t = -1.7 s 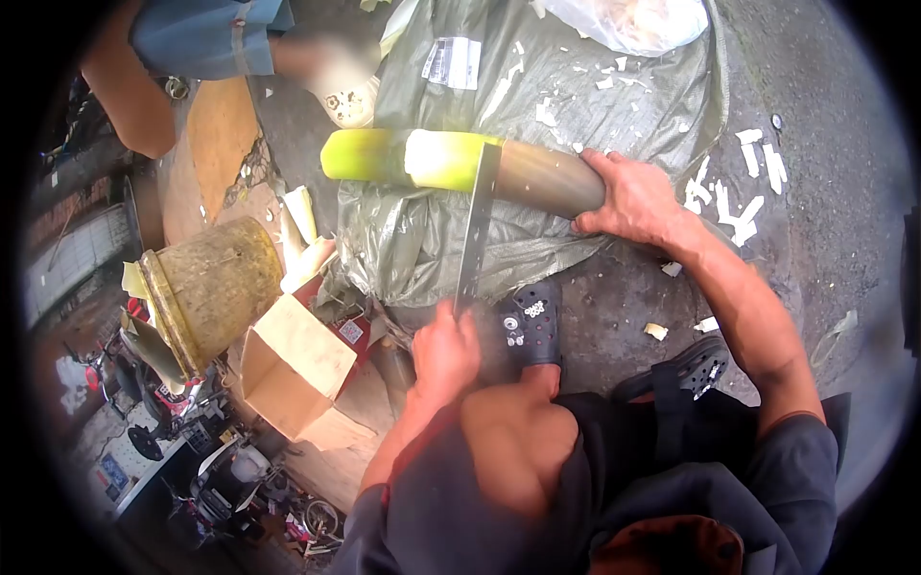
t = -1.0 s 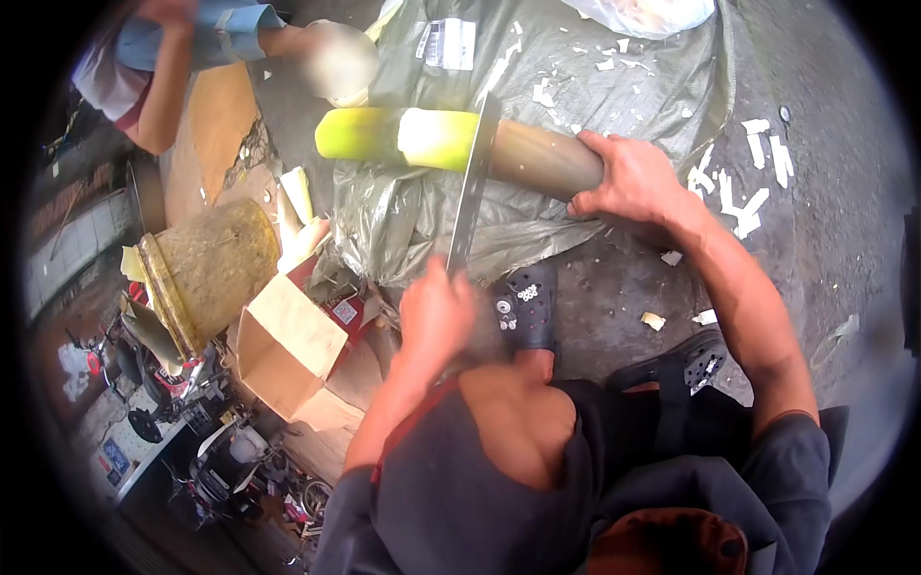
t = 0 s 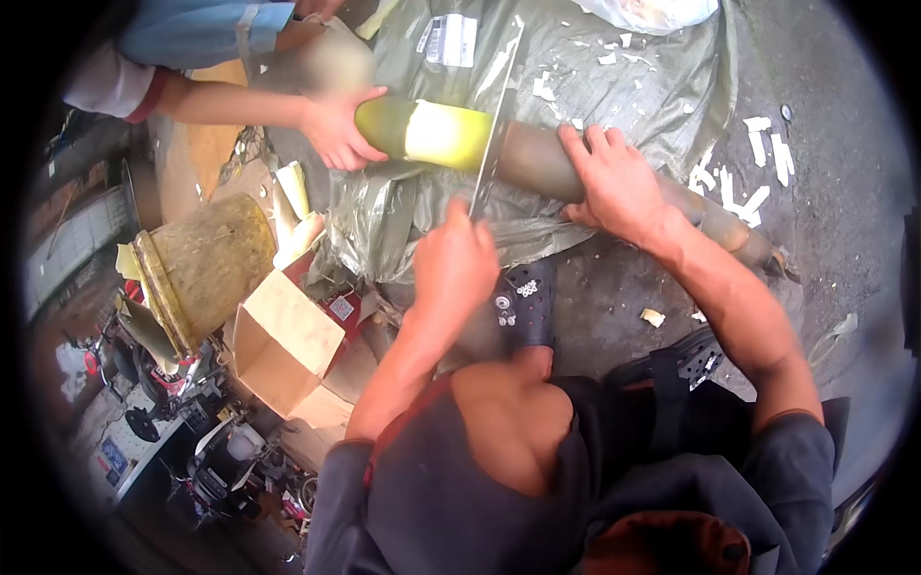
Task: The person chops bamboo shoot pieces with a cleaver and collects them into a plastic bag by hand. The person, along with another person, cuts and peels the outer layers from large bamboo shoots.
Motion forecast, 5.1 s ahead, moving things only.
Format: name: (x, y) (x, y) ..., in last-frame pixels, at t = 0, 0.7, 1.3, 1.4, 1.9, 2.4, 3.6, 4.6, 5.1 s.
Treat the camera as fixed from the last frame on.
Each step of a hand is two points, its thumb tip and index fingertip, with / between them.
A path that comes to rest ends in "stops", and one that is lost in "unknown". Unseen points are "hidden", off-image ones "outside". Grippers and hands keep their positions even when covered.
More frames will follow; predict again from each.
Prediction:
steel cleaver: (491, 148) (480, 192) (493, 137) (496, 127) (493, 144) (475, 192) (481, 192) (482, 182) (521, 81)
large green and brown bamboo shoot: (538, 158) (539, 155) (537, 151) (539, 153) (540, 156) (539, 167) (547, 147) (549, 150) (556, 112)
left hand: (473, 234)/(460, 220) (465, 266)/(448, 253) (474, 217)/(461, 205) (477, 215)/(464, 202) (474, 229)/(461, 215) (459, 267)/(446, 252) (469, 270)/(454, 254) (478, 252)/(461, 242) (502, 176)/(480, 168)
right hand: (574, 212)/(567, 134) (573, 198)/(573, 132) (573, 199)/(568, 124) (576, 212)/(564, 134) (580, 213)/(562, 143) (579, 185)/(577, 149) (612, 202)/(585, 114) (612, 199)/(585, 119) (620, 171)/(619, 93)

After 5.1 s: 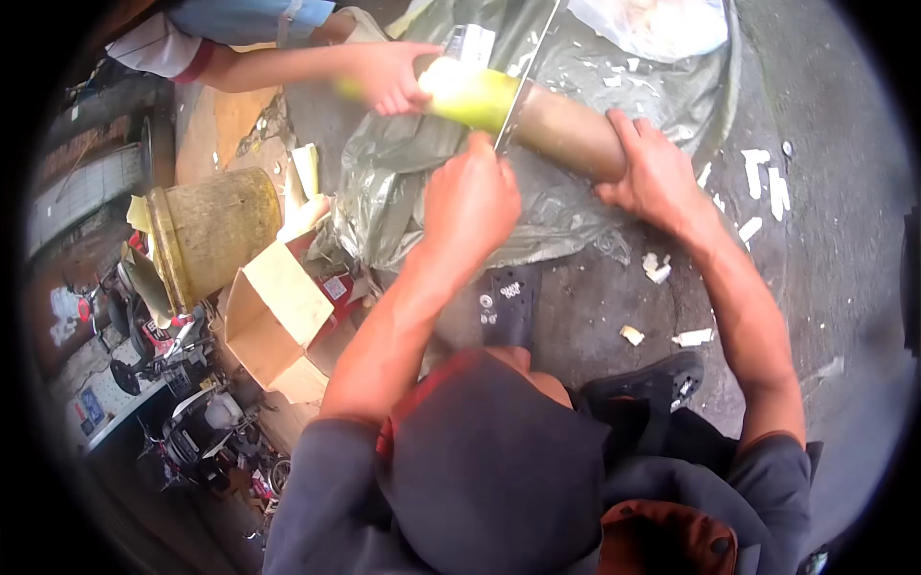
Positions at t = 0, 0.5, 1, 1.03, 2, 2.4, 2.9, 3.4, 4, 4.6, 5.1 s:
steel cleaver: (521, 92) (517, 106) (516, 110) (519, 100) (495, 154) (443, 211) (496, 145) (531, 101) (439, 251) (462, 175) (462, 175)
large green and brown bamboo shoot: (554, 125) (567, 113) (569, 95) (567, 95) (582, 97) (575, 89) (583, 106) (586, 104) (575, 112) (562, 141) (555, 131)
left hand: (493, 176)/(475, 168) (486, 183)/(474, 170) (496, 171)/(481, 159) (503, 163)/(486, 151) (472, 223)/(461, 209) (434, 264)/(426, 252) (465, 212)/(458, 203) (491, 169)/(480, 157) (429, 311)/(407, 287) (531, 216)/(545, 184) (523, 198)/(520, 148)
right hand: (609, 186)/(615, 113) (613, 168)/(619, 103) (614, 154)/(628, 97) (613, 154)/(626, 96) (621, 147)/(624, 96) (611, 148)/(632, 70) (604, 160)/(620, 107) (611, 161)/(621, 111) (596, 163)/(633, 122) (592, 211)/(619, 160) (625, 229)/(644, 161)

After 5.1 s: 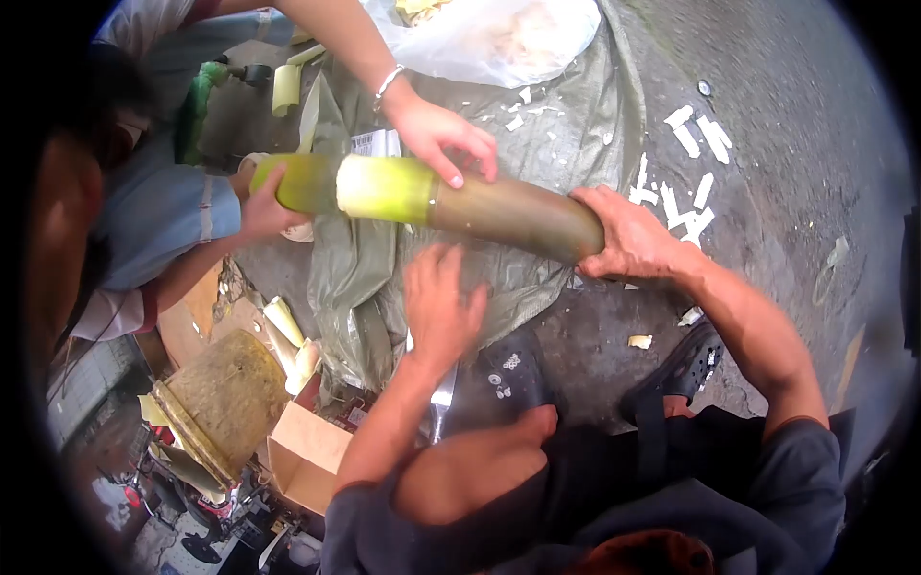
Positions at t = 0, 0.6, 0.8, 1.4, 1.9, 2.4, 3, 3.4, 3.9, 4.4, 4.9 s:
large green and brown bamboo shoot: (482, 208) (493, 174) (493, 169) (487, 212) (482, 209) (471, 203) (482, 205) (486, 202) (482, 198) (477, 205) (483, 206)
left hand: (481, 287)/(457, 244) (496, 196)/(502, 194) (507, 206)/(512, 203) (511, 249)/(507, 251) (529, 246)/(536, 219) (529, 236)/(534, 213) (526, 254)/(526, 242) (528, 296)/(524, 283) (484, 304)/(469, 281) (499, 251)/(485, 224) (493, 246)/(484, 226)
right hand: (586, 268)/(576, 192) (591, 229)/(581, 161) (590, 223)/(580, 150) (581, 271)/(574, 201) (577, 272)/(575, 203) (578, 266)/(576, 198) (569, 271)/(576, 202) (559, 262)/(576, 186) (561, 261)/(573, 187) (558, 265)/(571, 195) (556, 265)/(568, 197)

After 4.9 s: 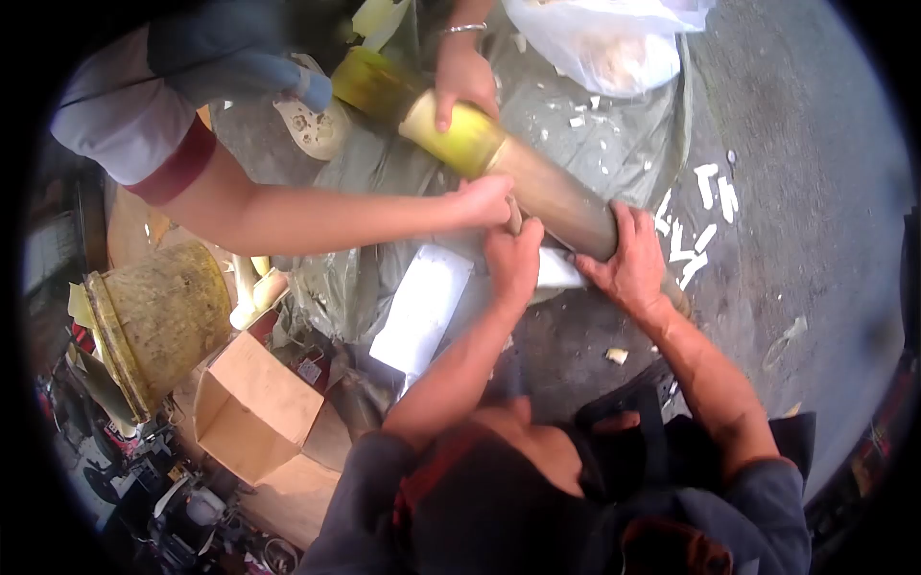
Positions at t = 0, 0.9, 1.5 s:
large green and brown bamboo shoot: (532, 181) (525, 183) (541, 165)
left hand: (532, 221)/(525, 201) (525, 219)/(507, 193) (539, 202)/(526, 180)
right hand: (581, 258)/(616, 200) (583, 261)/(609, 203) (603, 242)/(611, 188)

